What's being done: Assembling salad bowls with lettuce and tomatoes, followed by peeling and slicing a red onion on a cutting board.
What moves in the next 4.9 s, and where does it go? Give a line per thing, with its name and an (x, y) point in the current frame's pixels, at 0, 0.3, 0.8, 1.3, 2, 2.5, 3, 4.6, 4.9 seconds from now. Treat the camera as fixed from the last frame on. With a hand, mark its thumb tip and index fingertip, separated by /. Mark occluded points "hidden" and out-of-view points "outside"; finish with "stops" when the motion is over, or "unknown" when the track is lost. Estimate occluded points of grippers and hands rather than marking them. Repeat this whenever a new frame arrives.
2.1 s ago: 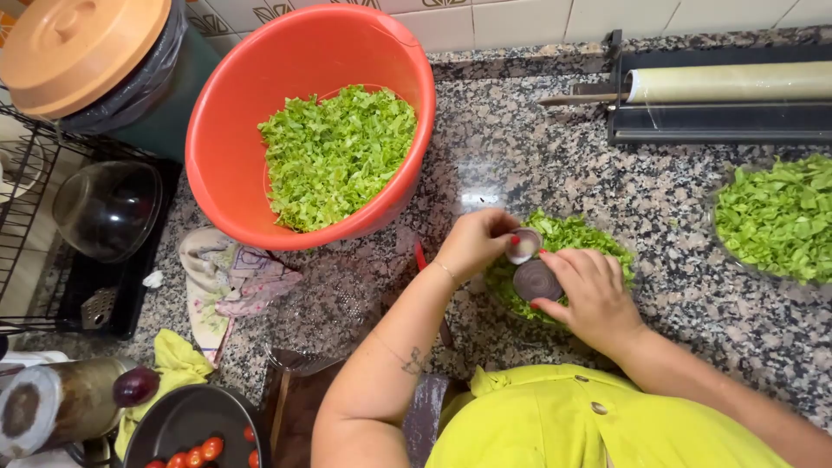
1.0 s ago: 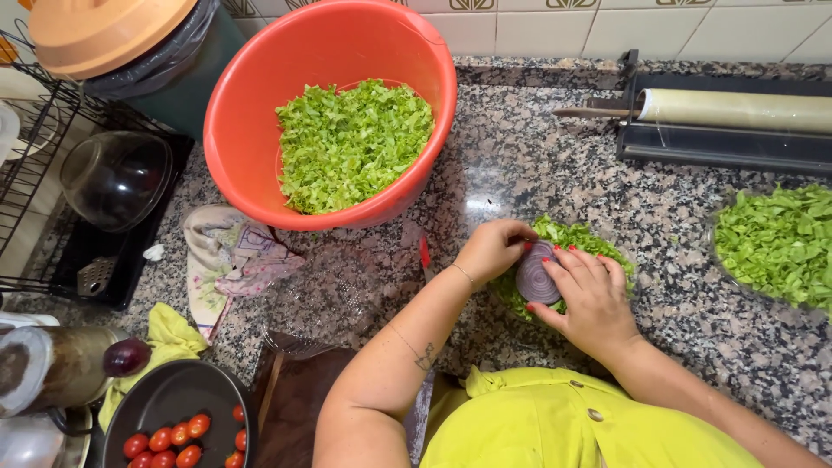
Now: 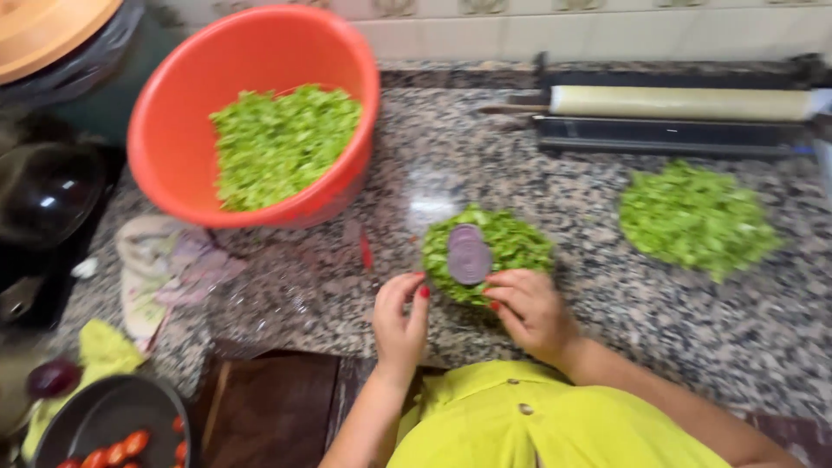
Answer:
left hand: (424, 290)/(424, 277) (583, 361)/(595, 314) (671, 314)/(676, 297) (648, 277)/(644, 262) (752, 218)/(741, 176) (749, 228)/(729, 179) (715, 257)/(728, 186) (220, 406)/(237, 400) (139, 437)/(119, 429)
right hand: (490, 307)/(482, 293) (559, 317)/(529, 317) outside (739, 134)/(700, 159) (725, 229)/(724, 203) (745, 220)/(741, 198) (703, 262)/(715, 211) unknown

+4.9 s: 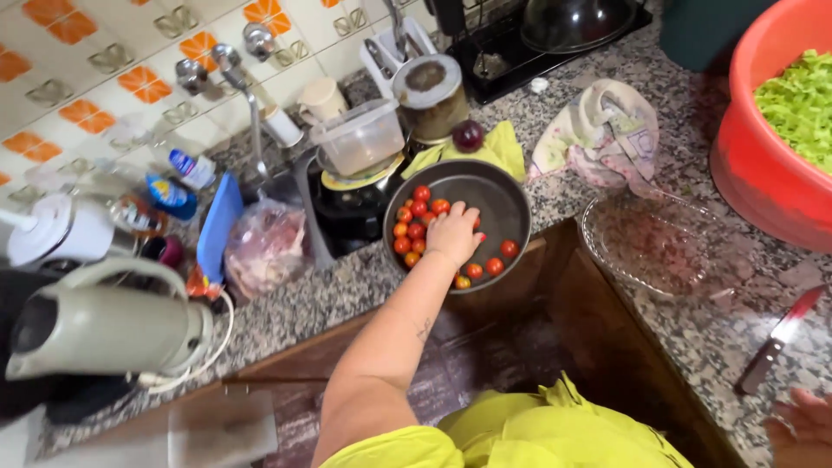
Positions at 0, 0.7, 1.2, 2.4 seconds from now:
cherry tomato: hidden (535, 117) (591, 125) outside
left hand: (482, 235)/(477, 216) (540, 131)/(536, 108) (594, 129)/(592, 121) outside
right hand: (770, 412)/(820, 395) (799, 426)/(755, 394) outside outside

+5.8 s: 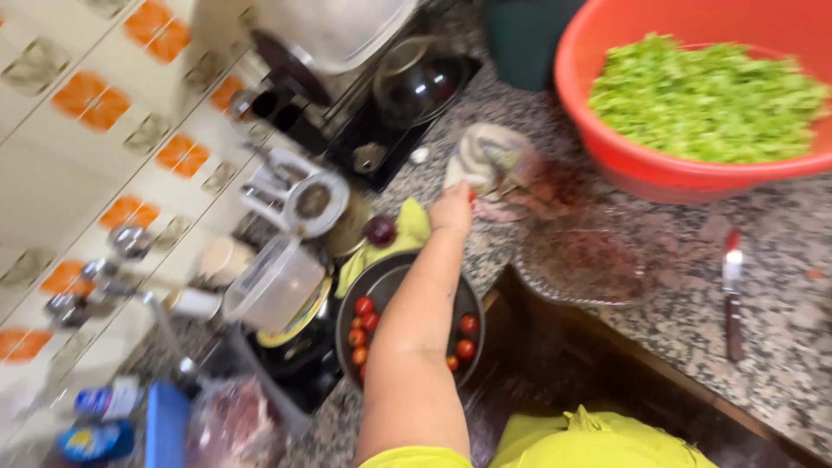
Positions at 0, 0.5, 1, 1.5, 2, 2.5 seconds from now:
left hand: (470, 199)/(465, 192) (507, 178)/(504, 173) outside outside outside outside

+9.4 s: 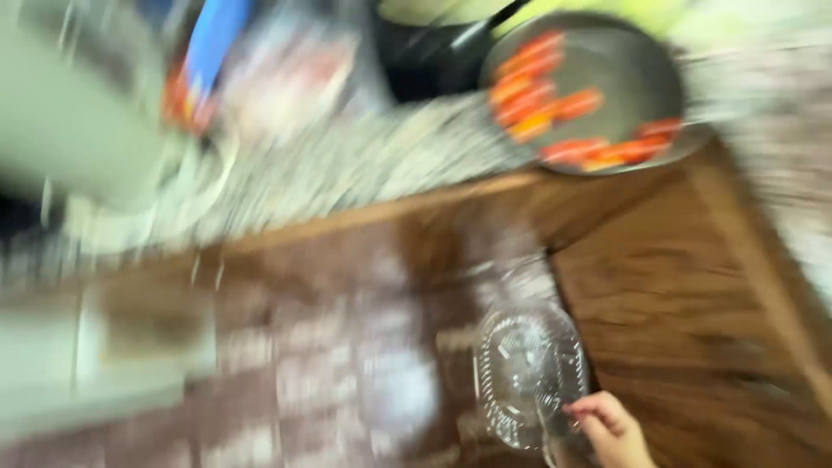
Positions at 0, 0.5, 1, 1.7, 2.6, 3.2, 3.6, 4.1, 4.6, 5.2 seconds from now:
clear plastic container: (530, 377) outside hidden hidden hidden hidden hidden hidden hidden hidden
right hand: (585, 409)/(579, 406) outside outside outside outside outside outside outside outside outside

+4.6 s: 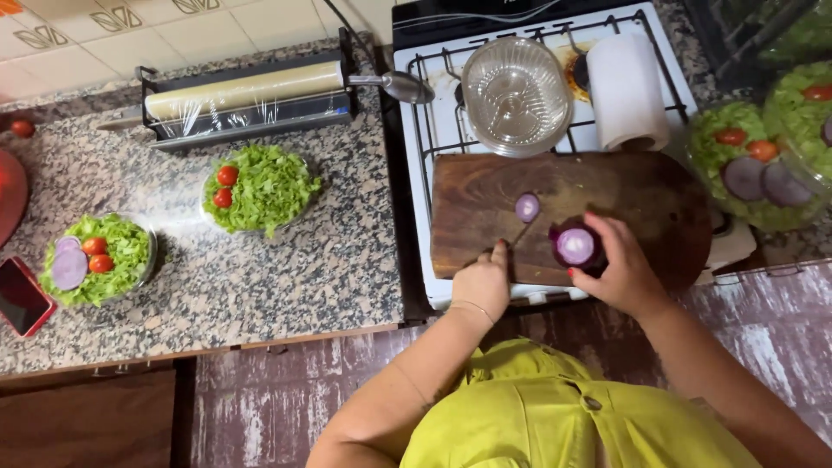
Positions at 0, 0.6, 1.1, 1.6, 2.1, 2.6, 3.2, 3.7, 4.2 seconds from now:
whole red onion: (577, 246) (570, 224) (571, 222) (574, 220) (575, 220) (587, 235) (610, 241) (605, 244) (530, 245)
wooden-handled kitchen knife: (515, 239) (519, 230) (539, 236) (542, 231) (544, 232) (536, 241) (531, 236) (560, 225) hidden
left hand: (498, 271)/(496, 241) (510, 261)/(505, 235) (533, 270)/(528, 235) (536, 266)/(532, 234) (533, 266)/(530, 234) (519, 274)/(516, 245) (526, 267)/(524, 234) (579, 255)/(562, 227) (528, 255)/(517, 225)
right hand: (574, 275)/(589, 221) (557, 247)/(582, 200) (561, 241)/(580, 201) (563, 237)/(583, 198) (564, 236)/(585, 198) (573, 255)/(605, 216) (593, 265)/(630, 206) (584, 263)/(636, 215) (556, 248)/(551, 240)

